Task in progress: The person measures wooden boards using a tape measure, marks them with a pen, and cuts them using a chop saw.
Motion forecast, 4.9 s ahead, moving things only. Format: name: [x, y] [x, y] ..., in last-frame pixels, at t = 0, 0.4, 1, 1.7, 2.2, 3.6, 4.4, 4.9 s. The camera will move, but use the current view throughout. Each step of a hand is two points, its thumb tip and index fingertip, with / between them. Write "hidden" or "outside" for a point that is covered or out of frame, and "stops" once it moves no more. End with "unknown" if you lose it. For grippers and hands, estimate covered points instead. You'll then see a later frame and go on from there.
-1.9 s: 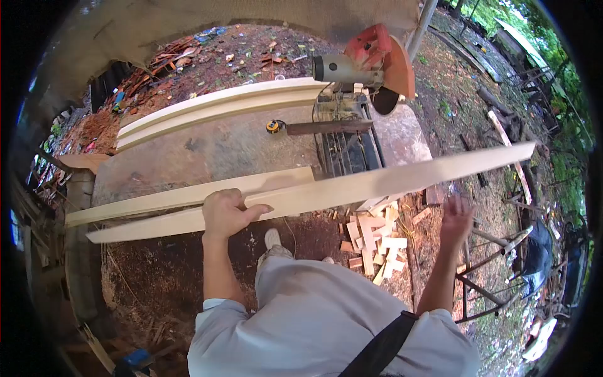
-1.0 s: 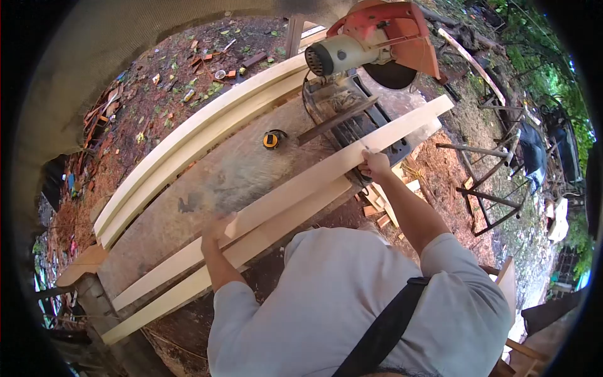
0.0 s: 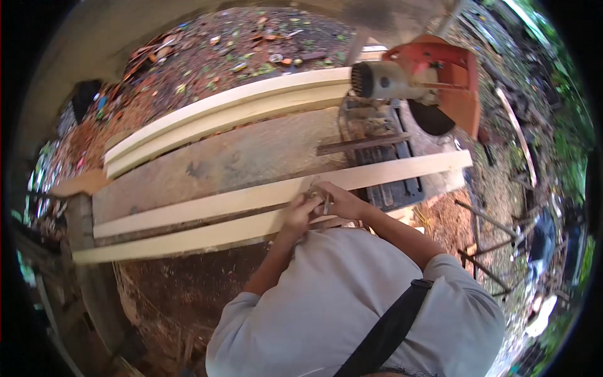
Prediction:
long pale pinkish wooden board: [264, 196] [264, 196] [264, 196] [264, 196] [264, 196] [264, 196] [264, 196] [288, 189]
yellow and black tape measure: [318, 199] [303, 210] [315, 212] [396, 216] [393, 224] [275, 205] [307, 216] [382, 211]
slim grey pen: [327, 205] [326, 210] [324, 219] hidden hidden hidden hidden hidden
left hand: [315, 195]/[322, 195] [292, 211]/[296, 215] [313, 220]/[308, 219] [175, 188]/[181, 186] [179, 212]/[185, 215] [235, 281]/[238, 282] [181, 256]/[185, 260] [303, 178]/[293, 182]
right hand: [317, 210]/[313, 188] [298, 227]/[290, 212] [317, 227]/[305, 213] [392, 216]/[395, 219] [404, 222]/[407, 219] [255, 210]/[261, 209] [288, 226]/[295, 218] [376, 217]/[379, 210]

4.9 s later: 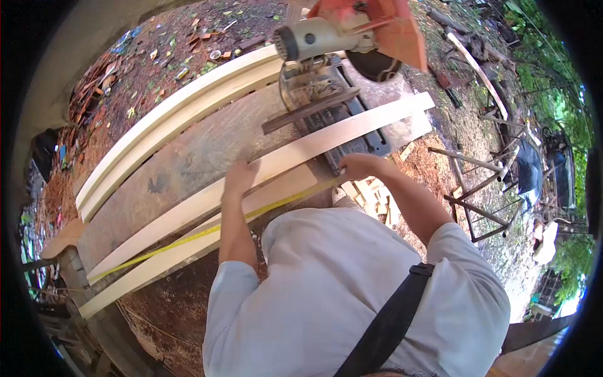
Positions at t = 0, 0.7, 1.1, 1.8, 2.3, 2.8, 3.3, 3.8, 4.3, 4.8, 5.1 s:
long pale pinkish wooden board: [245, 176] [233, 190] [243, 188] stops
yellow and black tape measure: [347, 172] [412, 134] [412, 116] [410, 117] [415, 117] stops
slim grey pen: hidden hidden hidden hidden [410, 146] [367, 127] [367, 123] [367, 122] [367, 123] [366, 123] [386, 140]
left hand: [256, 160]/[247, 168] [233, 182]/[225, 185] [310, 161]/[302, 158] [351, 175]/[341, 177] [354, 167]/[341, 172] [357, 165]/[346, 173] [361, 164]/[349, 166] stops
right hand: [342, 180]/[343, 173] [409, 139]/[410, 134] [409, 122]/[410, 118] [402, 116]/[406, 116] [395, 148]/[392, 145] [355, 134]/[355, 135] [356, 132]/[356, 134] [355, 132]/[355, 133] [355, 133]/[355, 134] [355, 134]/[355, 134] [369, 132]/[367, 132]

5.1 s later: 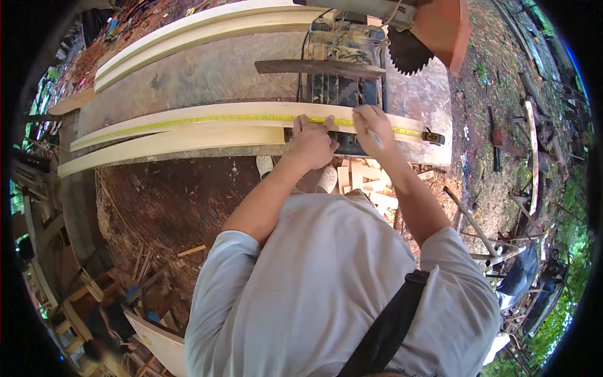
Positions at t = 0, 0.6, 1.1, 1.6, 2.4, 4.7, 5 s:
long pale pinkish wooden board: [240, 113] [240, 113] [240, 113] [240, 113] [248, 132] [248, 104] [247, 106]
yellow and black tape measure: [433, 138] [435, 142] [372, 150] [276, 131] [222, 57] stops
slim grey pen: [374, 137] hidden hidden [288, 136] hidden hidden [422, 1]
red chop saw: [415, 21] [415, 21] [415, 21] [415, 21] [415, 21] outside [372, 30]
right hand: [357, 117]/[356, 115] [424, 142]/[431, 143] [371, 159]/[377, 154] [269, 142]/[286, 130] [415, 146]/[415, 153] outside [381, 13]/[398, 28]

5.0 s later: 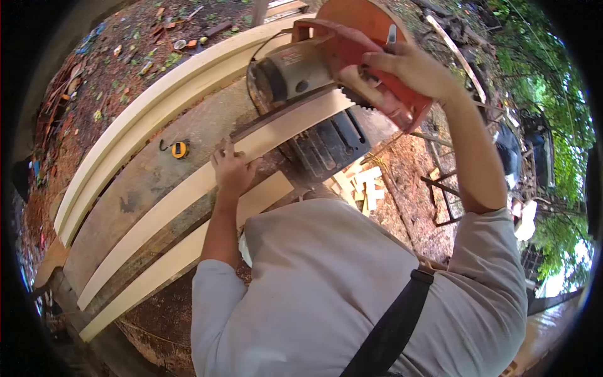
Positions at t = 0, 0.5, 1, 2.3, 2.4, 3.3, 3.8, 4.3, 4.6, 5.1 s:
slim grey pen: [391, 35] [403, 54] [401, 53] [400, 55] [400, 54] [401, 53] [405, 61] [404, 67] [405, 97] [526, 71]
red chop saw: [344, 66] [347, 72] [352, 74] [346, 75] [346, 76] [345, 73] [347, 77] [347, 81] [343, 81] [339, 21]
left hand: [258, 161]/[244, 156] [258, 160]/[252, 156] [257, 162]/[246, 157] [259, 160]/[239, 158] [259, 160]/[239, 159] [260, 160]/[240, 157] [260, 160]/[241, 157] [260, 161]/[242, 158] [260, 162]/[241, 158] [247, 166]/[234, 154]
right hand: [368, 60]/[372, 60] [373, 71]/[371, 79] [371, 69]/[369, 77] [375, 66]/[369, 74] [374, 68]/[369, 76] [375, 67]/[366, 66] [376, 74]/[369, 81] [376, 83]/[372, 90] [376, 101]/[372, 106] [489, 27]/[474, 26]

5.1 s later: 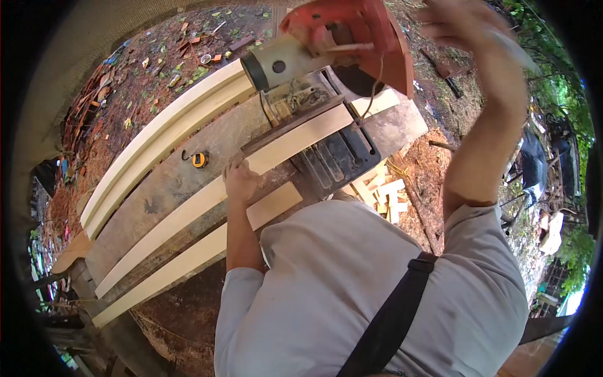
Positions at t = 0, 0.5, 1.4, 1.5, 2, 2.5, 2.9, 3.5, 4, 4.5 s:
long pale pinkish wooden board: [222, 187] [220, 191] [196, 203] [196, 203] [196, 203] [172, 226] [162, 244] [144, 197] [168, 157] [183, 132]
long pale yellowish wooden board: [203, 251] [203, 251] [203, 251] [203, 251] [203, 251] [203, 251] [203, 251] [203, 251] [203, 251] [187, 268]
slim grey pen: [514, 52] hidden hidden hidden hidden [213, 210] [192, 190] [165, 161] hidden hidden
short wooden offcut: [375, 103] [375, 103] [393, 212] [377, 212] hidden hidden hidden hidden hidden hidden
left hand: [258, 176]/[247, 165] [260, 181]/[247, 169] [195, 251]/[193, 248] [190, 257]/[188, 254] [184, 254]/[188, 256] [143, 249]/[147, 244] [105, 282]/[107, 278] [83, 260]/[84, 261] [114, 196]/[117, 200] [156, 284]/[150, 271]
right hand: [458, 9]/[446, 14] [388, 114]/[385, 121] [403, 207]/[401, 213] [387, 214]/[388, 221] [198, 213]/[199, 205] [212, 202]/[198, 189] [144, 249]/[134, 235] [164, 155]/[161, 139] [168, 133]/[182, 121] [211, 249]/[203, 230]

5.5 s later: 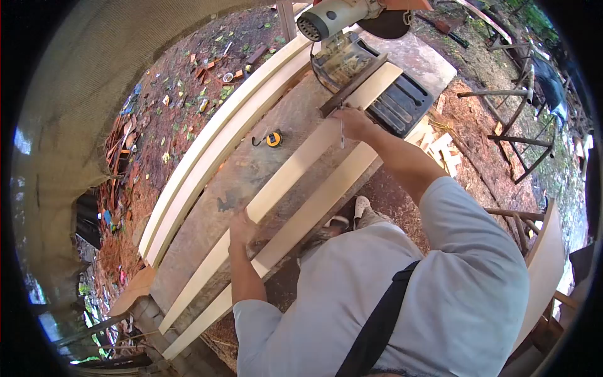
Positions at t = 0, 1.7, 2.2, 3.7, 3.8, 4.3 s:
long pale yellowish wooden board: [267, 198] [284, 177] [289, 172] stops
slim grey pen: [342, 139] hidden outside outside [405, 1] [415, 14]
red chop saw: [363, 11] [362, 2] [375, 12] [387, 35] [387, 37] [391, 42]
left hand: [253, 219]/[246, 206] [343, 133]/[325, 133] [345, 131]/[327, 133] [343, 131]/[328, 128] stops
right hand: [341, 126]/[331, 120] outside outside [398, 21]/[404, 30] [399, 23]/[405, 32] [406, 35]/[412, 42]

